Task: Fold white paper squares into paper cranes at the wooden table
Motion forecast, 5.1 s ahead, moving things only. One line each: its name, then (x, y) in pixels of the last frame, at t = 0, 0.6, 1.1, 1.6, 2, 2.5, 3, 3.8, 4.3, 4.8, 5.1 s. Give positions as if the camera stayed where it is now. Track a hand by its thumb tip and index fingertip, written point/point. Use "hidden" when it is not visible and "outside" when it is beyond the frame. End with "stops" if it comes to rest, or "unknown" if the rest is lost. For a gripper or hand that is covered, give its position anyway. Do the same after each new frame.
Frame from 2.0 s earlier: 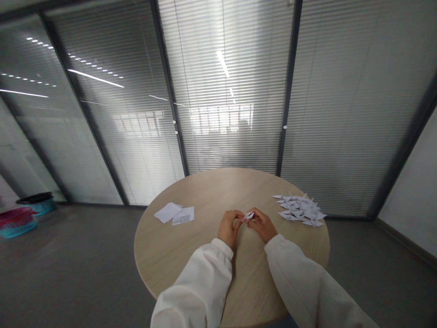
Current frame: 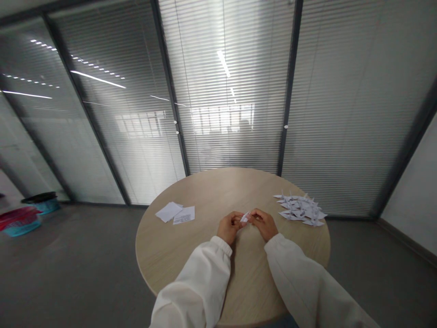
left hand: (247, 224)/(246, 218) (247, 225)/(246, 219) (248, 226)/(245, 218) (247, 225)/(245, 221) (246, 221)/(244, 224) (247, 223)/(244, 224) (246, 222)/(244, 224) (248, 224)/(246, 227) (248, 224)/(246, 229) (246, 220)/(247, 220) (248, 223)/(247, 222)

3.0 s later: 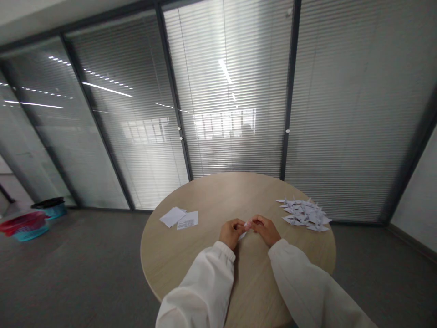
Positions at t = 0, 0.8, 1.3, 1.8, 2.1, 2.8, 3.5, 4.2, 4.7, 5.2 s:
white folded paper crane: (247, 227) (250, 224) (250, 224) (250, 225) (248, 231) (245, 228) (242, 230) (241, 235) stops
right hand: (250, 222)/(250, 225) (253, 218)/(253, 222) (251, 221)/(252, 225) (252, 219)/(251, 226) (249, 224)/(250, 232) (250, 223)/(250, 224) (246, 234)/(243, 231) stops

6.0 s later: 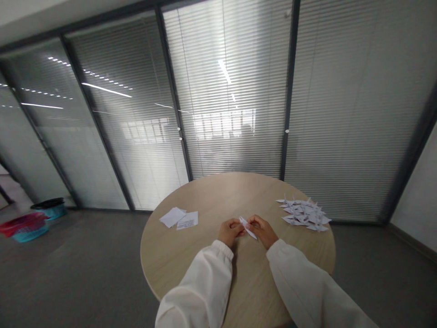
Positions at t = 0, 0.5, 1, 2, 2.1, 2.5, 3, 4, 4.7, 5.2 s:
right hand: (247, 225)/(248, 226) (247, 222)/(251, 220) (245, 225)/(244, 229) (244, 228)/(247, 232) (244, 229)/(245, 233) (245, 229)/(246, 236) (245, 228)/(243, 230) (245, 226)/(244, 226) (245, 227)/(245, 228) (247, 225)/(250, 230)

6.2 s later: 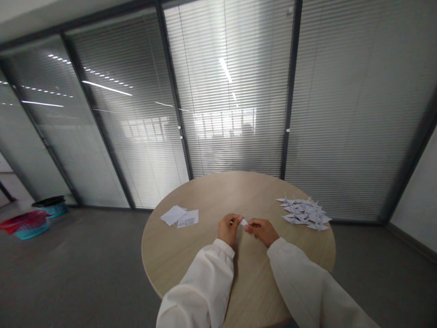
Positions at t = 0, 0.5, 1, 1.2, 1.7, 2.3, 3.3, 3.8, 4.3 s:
right hand: (246, 227)/(246, 230) (246, 225)/(247, 230) (250, 220)/(250, 226) (251, 218)/(251, 226) (251, 219)/(249, 225) (250, 219)/(249, 226) (249, 221)/(251, 217) (246, 225)/(246, 220) (245, 227)/(245, 232)

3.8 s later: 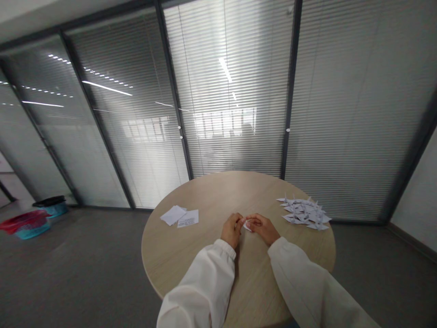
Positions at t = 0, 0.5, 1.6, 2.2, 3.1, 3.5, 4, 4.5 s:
left hand: (244, 219)/(245, 225) (245, 221)/(245, 224) (241, 216)/(240, 217) (243, 218)/(243, 221) (243, 220)/(245, 221) (241, 218)/(243, 221) (245, 222)/(246, 223) (243, 219)/(242, 220)
right hand: (247, 225)/(246, 220) (245, 227)/(245, 231) (244, 228)/(244, 227) (247, 224)/(246, 228) (247, 222)/(246, 227) stops

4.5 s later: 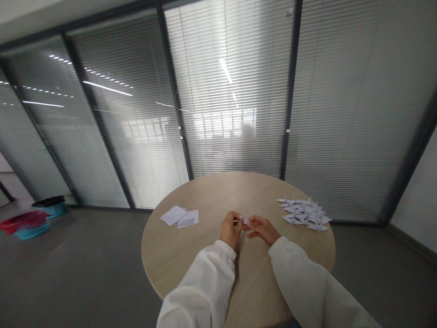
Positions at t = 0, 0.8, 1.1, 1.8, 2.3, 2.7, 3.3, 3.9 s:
left hand: (243, 220)/(242, 220) (245, 221)/(245, 222) (245, 220)/(245, 220) (248, 223)/(247, 230) (248, 220)/(248, 227) (247, 219)/(249, 226) (247, 221)/(248, 226) (243, 221)/(243, 227)
right hand: (248, 222)/(247, 225) (246, 225)/(246, 229) (246, 227)/(246, 230) (251, 223)/(251, 228) (253, 220)/(253, 224) (255, 219)/(256, 224) (258, 220)/(260, 226) (259, 221)/(257, 225)

